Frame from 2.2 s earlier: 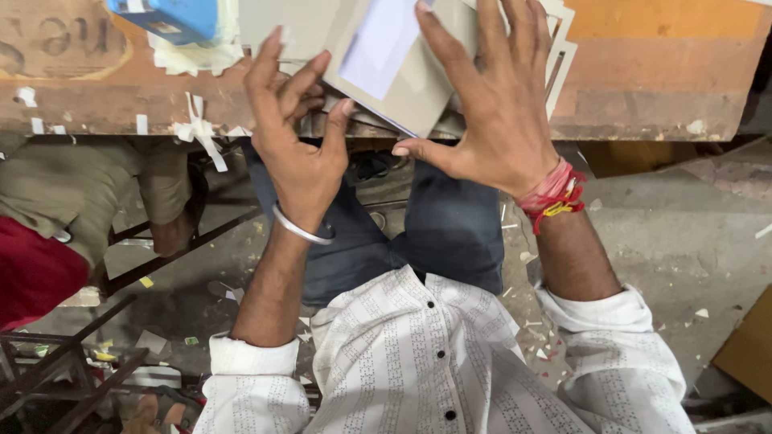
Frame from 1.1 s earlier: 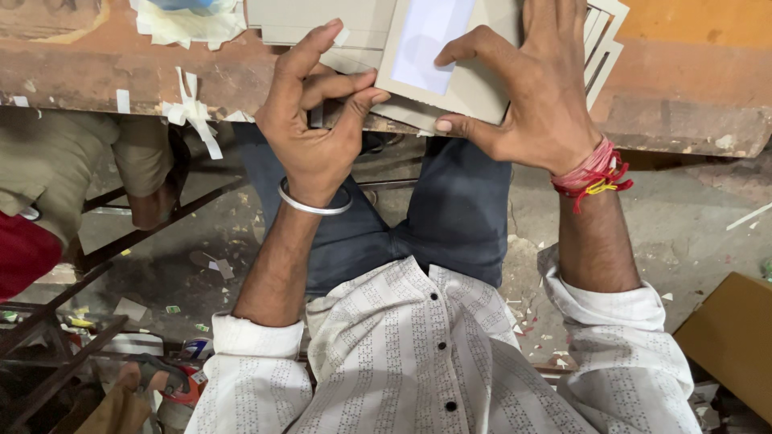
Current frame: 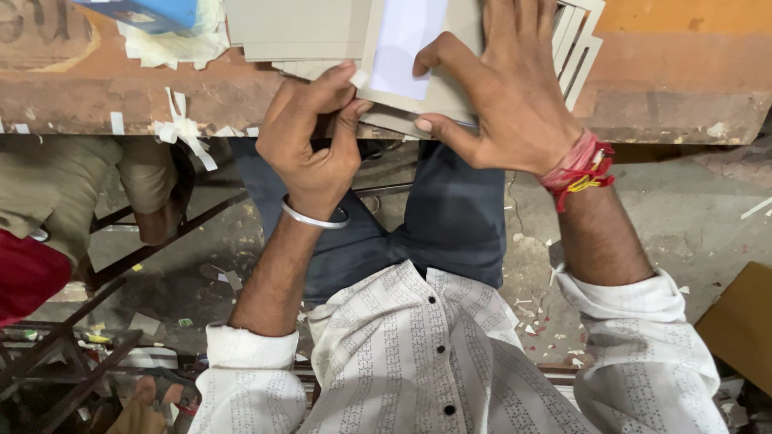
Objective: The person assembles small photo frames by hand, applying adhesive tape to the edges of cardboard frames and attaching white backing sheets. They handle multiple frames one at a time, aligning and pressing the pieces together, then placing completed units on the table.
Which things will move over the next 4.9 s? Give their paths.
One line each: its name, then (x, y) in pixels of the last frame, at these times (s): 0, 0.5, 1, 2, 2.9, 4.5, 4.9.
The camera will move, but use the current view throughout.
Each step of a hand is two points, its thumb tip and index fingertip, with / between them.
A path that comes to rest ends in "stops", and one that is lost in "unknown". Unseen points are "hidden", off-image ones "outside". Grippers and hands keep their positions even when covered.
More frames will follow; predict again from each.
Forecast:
folded cardboard frame with window: (432, 51) (432, 57) (433, 57) (427, 64) (382, 106) (426, 80) (420, 76)
small strip of white tape: (358, 78) (340, 75) (321, 77) (426, 108) hidden hidden hidden
left hand: (365, 92)/(345, 63) (366, 96)/(332, 66) (357, 104)/(318, 69) (419, 121)/(378, 63) (378, 158)/(289, 124) (387, 115)/(371, 79) (284, 93)/(270, 87)
right hand: (425, 123)/(434, 70) (444, 122)/(468, 58) (448, 125)/(473, 90) (436, 127)/(469, 89) (384, 173)/(412, 147) (449, 126)/(458, 48) (441, 126)/(434, 49)

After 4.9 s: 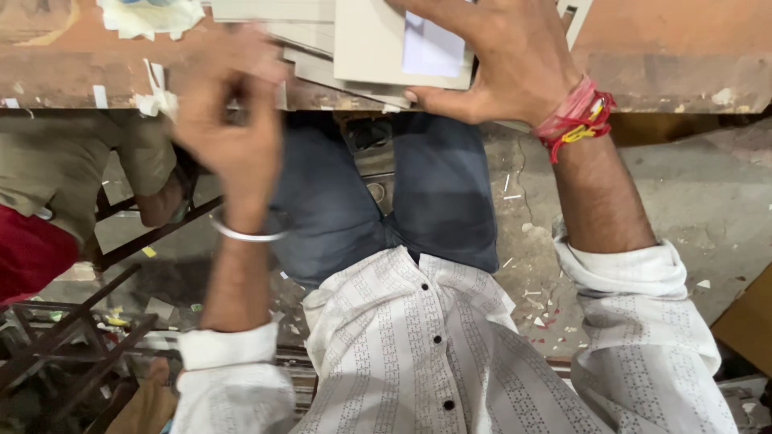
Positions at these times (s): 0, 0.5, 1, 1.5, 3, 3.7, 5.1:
folded cardboard frame with window: (404, 39) (408, 35) (407, 32) (405, 37) (396, 54) (377, 63) outside
small strip of white tape: hidden hidden hidden (45, 55) (261, 134) (215, 104) outside
left hand: (267, 60)/(252, 53) outside outside (140, 57)/(24, 49) (344, 115)/(239, 103) (333, 131)/(217, 118) outside
right hand: (429, 93)/(417, 8) (433, 89)/(414, 0) (425, 84)/outside (437, 89)/(419, 2) (420, 134)/(396, 21) (381, 151)/(379, 55) outside

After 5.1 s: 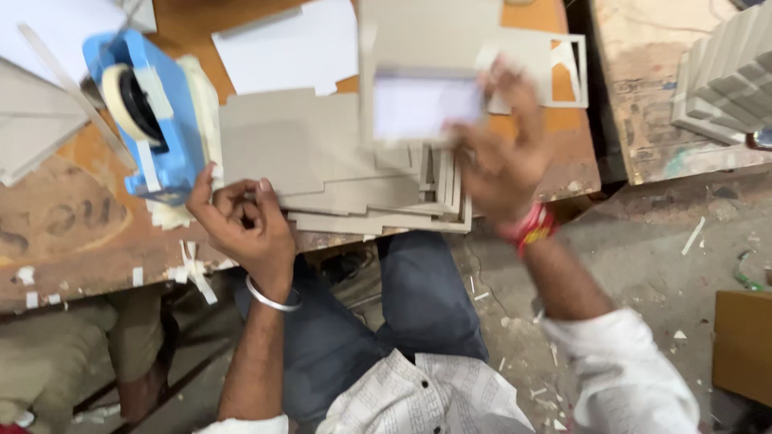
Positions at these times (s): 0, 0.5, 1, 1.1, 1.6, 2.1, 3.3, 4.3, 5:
die-cut cardboard frame blank: (316, 140) (316, 140) (316, 140) (316, 140) (316, 140) (343, 161) (365, 195) (367, 190) (409, 263)
small strip of white tape: (215, 172) (208, 160) (207, 165) (212, 169) (208, 177) (205, 176) (269, 216) (287, 215) (316, 218)
left hand: (262, 183)/(213, 169) (255, 173)/(207, 156) (257, 175)/(210, 165) (261, 181)/(215, 169) (255, 182)/(208, 175) (252, 182)/(204, 177) (335, 221)/(269, 211) (347, 224)/(287, 207) (354, 259)/(314, 216)

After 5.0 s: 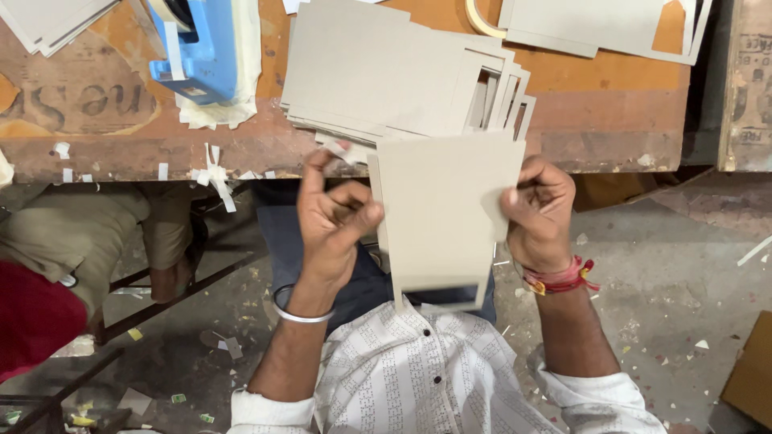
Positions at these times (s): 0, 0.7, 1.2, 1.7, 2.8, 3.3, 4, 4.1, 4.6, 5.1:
die-cut cardboard frame blank: (444, 217) (451, 243) (472, 237) (452, 97) (449, 84) (445, 92) (438, 91) (452, 88) (462, 75) (456, 73)
small strip of white tape: (350, 151) (365, 162) (411, 189) (368, 141) (332, 110) (421, 180) hidden hidden hidden hidden
left hand: (385, 208)/(348, 147) (375, 237)/(374, 158) (427, 248)/(413, 175) (390, 166)/(344, 123) (415, 164)/(332, 106) (424, 181)/(382, 118) (423, 173)/(376, 110) (429, 177)/(387, 119) (427, 171)/(401, 127) (424, 176)/(398, 130)
right hand: (503, 191)/(507, 189) (519, 220)/(499, 211) (495, 199)/(493, 194) (375, 180)/(379, 119) (412, 162)/(430, 141) (417, 158)/(433, 141) (409, 166)/(430, 145) (418, 160)/(434, 138) (414, 165)/(449, 148) (407, 161)/(421, 129)

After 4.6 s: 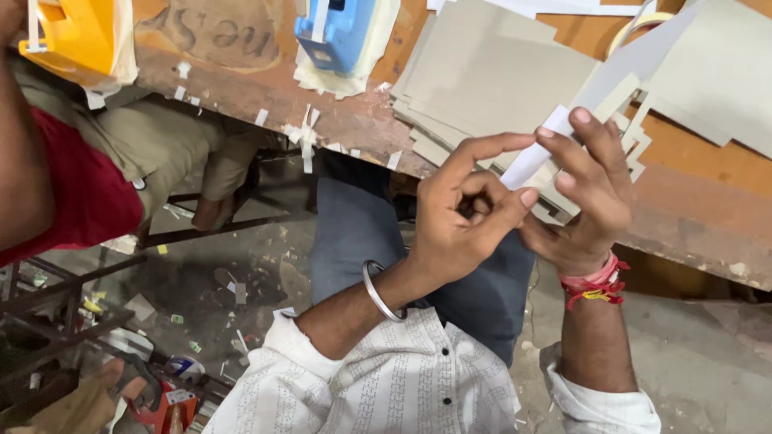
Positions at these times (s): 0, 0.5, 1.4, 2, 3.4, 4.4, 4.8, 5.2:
die-cut cardboard frame blank: (591, 108) (584, 105) (585, 109) (590, 135) (562, 120) stops
left hand: (531, 191)/(521, 141) (527, 195)/(517, 142) (501, 172)/(484, 133) (464, 197)/(444, 155) (518, 198)/(523, 183) (297, 37)/(277, 72) (269, 31)/outside (275, 11)/outside
right hand: (512, 181)/(560, 176) (504, 174)/(533, 148) (508, 175)/(539, 143) (521, 198)/(556, 198) (503, 195)/(536, 194) (517, 184)/(545, 174) stops

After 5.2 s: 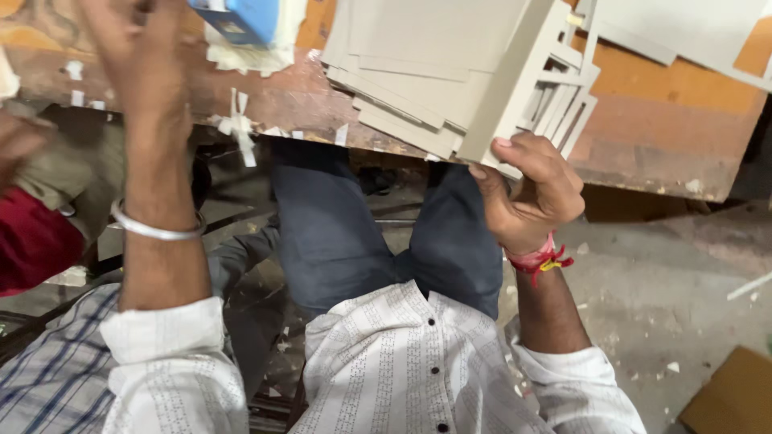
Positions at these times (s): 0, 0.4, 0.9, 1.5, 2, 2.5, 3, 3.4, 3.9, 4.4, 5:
die-cut cardboard frame blank: (516, 78) (519, 85) (515, 86) (519, 91) (523, 98) (521, 98) (515, 96) (479, 105) (452, 110) (460, 175) (455, 243)
small strip of white tape: hidden (149, 23) (378, 96) (423, 89) (436, 106) (408, 96) (446, 60) (388, 59) (347, 49) (385, 91) (388, 126)
left hand: outside (219, 52)/(109, 23) (438, 170)/(370, 103) (473, 161)/(413, 92) (488, 167)/(433, 93) (455, 172)/(401, 100) (487, 144)/(434, 74) (450, 140)/(378, 71) (417, 138)/(343, 68) (415, 176)/(370, 97) (410, 193)/(377, 127)
right hand: (472, 160)/(502, 144) (469, 166)/(501, 148) (470, 158)/(486, 143) (470, 161)/(489, 144) (457, 195)/(492, 142) (460, 159)/(515, 133) (467, 161)/(529, 119) (438, 178)/(466, 137) (444, 206)/(484, 170) (484, 176)/(498, 155) (467, 211)/(480, 196)

